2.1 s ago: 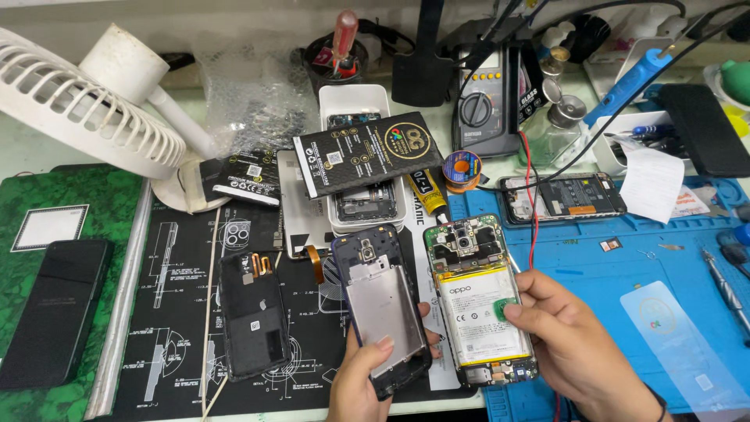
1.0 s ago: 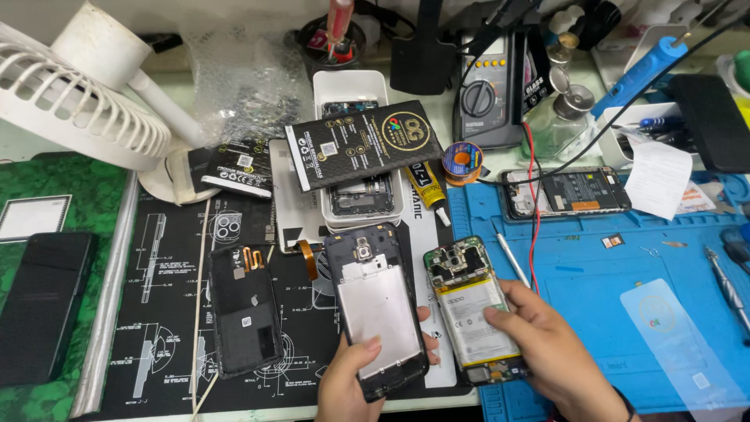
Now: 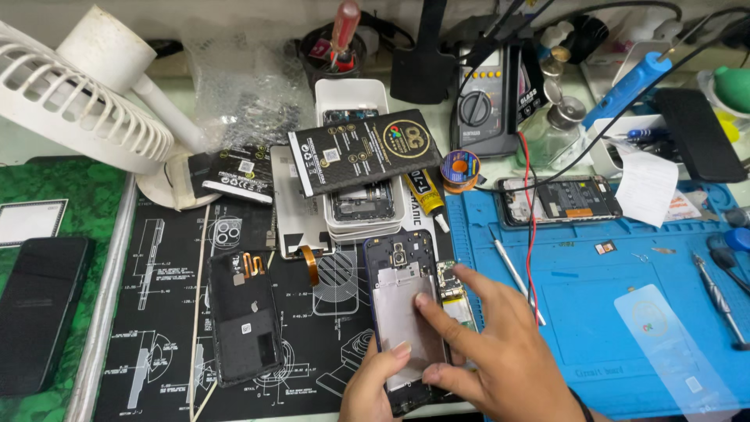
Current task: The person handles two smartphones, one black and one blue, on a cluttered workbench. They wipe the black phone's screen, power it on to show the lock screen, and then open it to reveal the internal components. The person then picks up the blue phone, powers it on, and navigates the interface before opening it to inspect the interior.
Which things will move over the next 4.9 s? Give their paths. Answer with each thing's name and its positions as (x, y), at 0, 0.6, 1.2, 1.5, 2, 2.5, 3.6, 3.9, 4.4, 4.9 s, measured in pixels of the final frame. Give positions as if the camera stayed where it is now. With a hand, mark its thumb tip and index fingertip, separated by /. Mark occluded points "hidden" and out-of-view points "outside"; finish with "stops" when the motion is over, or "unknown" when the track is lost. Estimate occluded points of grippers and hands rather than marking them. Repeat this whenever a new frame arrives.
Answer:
Oppo smartphone body: (455, 305) (455, 305) (455, 305) (461, 347) (465, 340) (465, 339) (547, 325) (541, 321) (492, 327) (459, 320)
blue phone back cover: (405, 319) (411, 321) (363, 334) (366, 321) (366, 330) (375, 332) (392, 326) (400, 325) (415, 325) (433, 323)
left hand: (399, 344)/(413, 306) (392, 335)/(420, 309) (359, 339)/(371, 315) (367, 341)/(376, 308) (370, 345)/(377, 314) (381, 351)/(388, 318) (387, 370)/(412, 313) (407, 374)/(409, 312) (401, 336)/(423, 316) (428, 380)/(427, 305)
right hand: (429, 377)/(428, 307) (499, 327)/(500, 323) (483, 353)/(488, 316) (473, 342)/(481, 306) (481, 344)/(474, 327) (464, 347)/(456, 320) (549, 318)/(488, 297) (551, 316)/(484, 300) (502, 353)/(468, 296) (456, 371)/(453, 301)

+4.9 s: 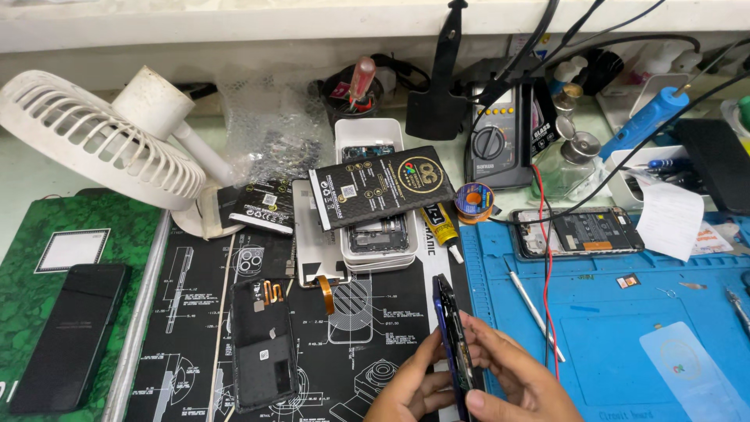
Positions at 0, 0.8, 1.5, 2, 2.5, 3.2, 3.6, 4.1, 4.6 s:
Oppo smartphone body: (458, 346) (451, 348) (452, 349) (452, 351) (450, 357) (448, 363) (448, 369) (448, 370) (428, 358)
blue phone back cover: (446, 346) (446, 348) (445, 349) (447, 351) (447, 357) (443, 362) (444, 369) (445, 370) (411, 354)
left hand: (441, 404)/(442, 327) outside/(445, 329) (426, 363)/(441, 342) (429, 362)/(444, 352) (432, 383)/(452, 363) outside/(426, 328) outside/(433, 336) (441, 410)/(441, 346) (418, 367)/(419, 320)
right hand: (471, 396)/(468, 323) (465, 412)/(458, 331) (506, 394)/(460, 334) (494, 389)/(462, 350) (477, 366)/(454, 348) (487, 401)/(463, 359) (478, 390)/(456, 369) (457, 373)/(451, 363) (438, 362)/(442, 347)

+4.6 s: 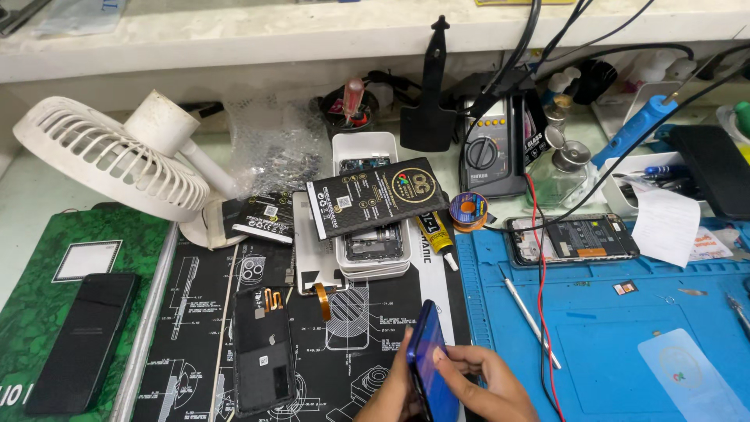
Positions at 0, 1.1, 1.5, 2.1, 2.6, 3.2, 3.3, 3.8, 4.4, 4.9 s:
Oppo smartphone body: (435, 366) (431, 391) (439, 395) (446, 395) (441, 391) (440, 401) (441, 404) (441, 400) (430, 391) (429, 385)
left hand: (423, 373)/(426, 327) (435, 407)/(422, 333) (445, 411)/(431, 337) (449, 404)/(439, 333) (444, 404)/(436, 332) outside/(438, 346) outside/(440, 350) outside/(439, 345) (430, 397)/(417, 327) (433, 387)/(411, 318)
right hand: (445, 370)/(450, 356) (455, 403)/(484, 403) (466, 386)/(502, 391) (472, 385)/(505, 389) (467, 390)/(503, 395) (477, 398)/(514, 405) (480, 403)/(516, 413) (466, 414)/(509, 419) (447, 413)/(481, 407) (454, 403)/(489, 414)

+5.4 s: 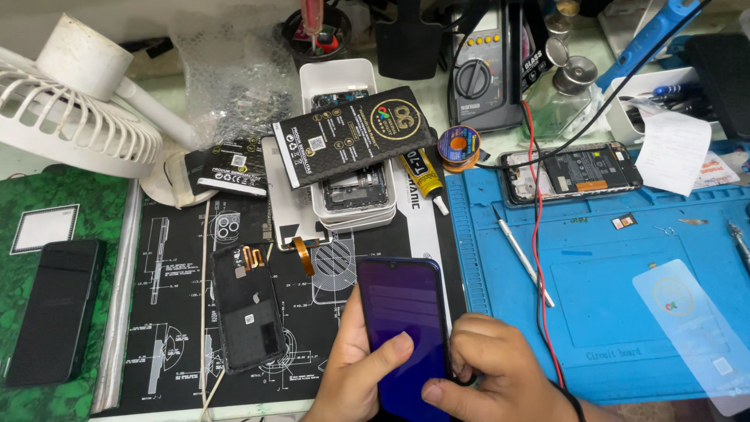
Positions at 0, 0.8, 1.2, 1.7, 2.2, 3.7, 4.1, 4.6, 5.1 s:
Oppo smartphone body: (405, 339) (415, 343) (404, 336) (390, 327) (375, 312) (432, 341) (426, 346) (422, 333) (400, 336)
blue phone back cover: hidden hidden hidden hidden hidden (429, 337) (426, 342) (424, 325) (407, 329)
left hand: (407, 338)/(390, 269) (417, 343)/(398, 275) (406, 337)/(386, 270) (390, 322)/(367, 263) (372, 303)/(353, 256) (424, 359)/(417, 317) (424, 357)/(423, 329) (403, 337)/(406, 313) (417, 348)/(410, 318)
right hand: (428, 394)/(471, 379) (436, 357)/(474, 368) (430, 389)/(472, 378) (421, 396)/(465, 381) (422, 381)/(467, 382) (464, 358)/(447, 331) (466, 376)/(453, 346) (488, 361)/(473, 326) (462, 349)/(450, 320)

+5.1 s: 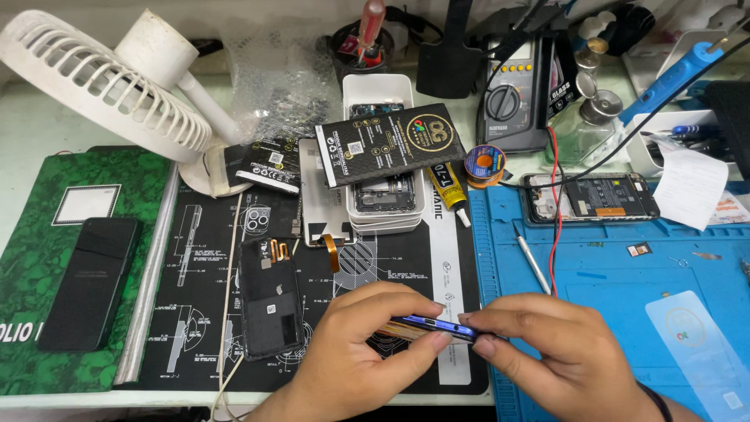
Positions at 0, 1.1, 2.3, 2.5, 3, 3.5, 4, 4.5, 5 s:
Oppo smartphone body: (424, 331) (422, 316) (423, 334) (418, 318) (419, 329) (417, 335) (410, 338) (418, 342) (408, 335)
blue phone back cover: (431, 325) (427, 305) hidden hidden hidden hidden hidden hidden hidden
left hand: (442, 342)/(437, 313) (434, 328)/(422, 281) (422, 308)/(390, 245) (419, 307)/(390, 249) (420, 312)/(393, 251) (416, 311)/(391, 253) (410, 305)/(383, 248) (418, 310)/(391, 249) (408, 298)/(392, 252)
right hand: (481, 349)/(472, 321) (458, 338)/(471, 304) (441, 317)/(477, 325) (434, 327)/(480, 324) (435, 330)/(473, 331) (432, 338)/(473, 331) (425, 350)/(467, 351) (433, 336)/(469, 341) (427, 348)/(464, 353)

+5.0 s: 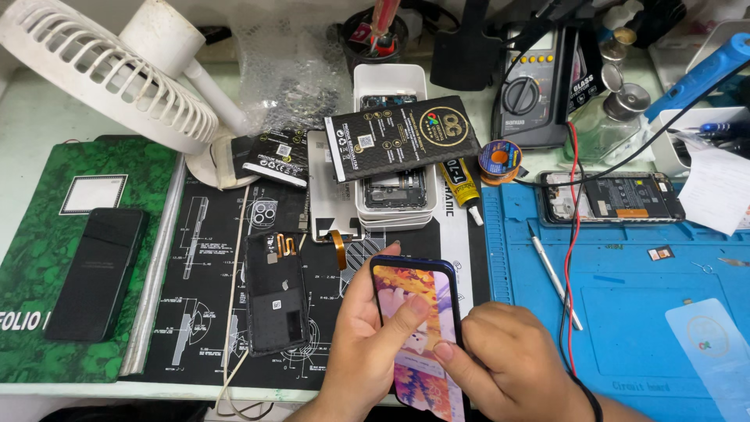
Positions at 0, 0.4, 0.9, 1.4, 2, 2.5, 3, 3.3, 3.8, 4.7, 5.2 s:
Oppo smartphone body: (418, 338) (403, 328) (391, 317) (386, 316) (381, 305) (381, 308) (391, 314) stops
left hand: (419, 300)/(403, 251) (394, 286)/(388, 249) (371, 274)/(367, 243) (371, 273)/(370, 244) (353, 266)/(349, 243) (358, 272)/(351, 252) (373, 281)/(362, 255) (374, 283)/(362, 254) (365, 278)/(355, 256) (373, 284)/(359, 255) (366, 279)/(355, 255)
right hand: (437, 352)/(476, 358) (426, 372)/(478, 374) (430, 410)/(479, 387) (430, 390)/(483, 387) (441, 381)/(451, 339) (444, 375)/(449, 338) (451, 376)/(453, 329) (451, 376)/(455, 331) (449, 374)/(461, 334) (450, 378)/(453, 331) (450, 376)/(460, 340)

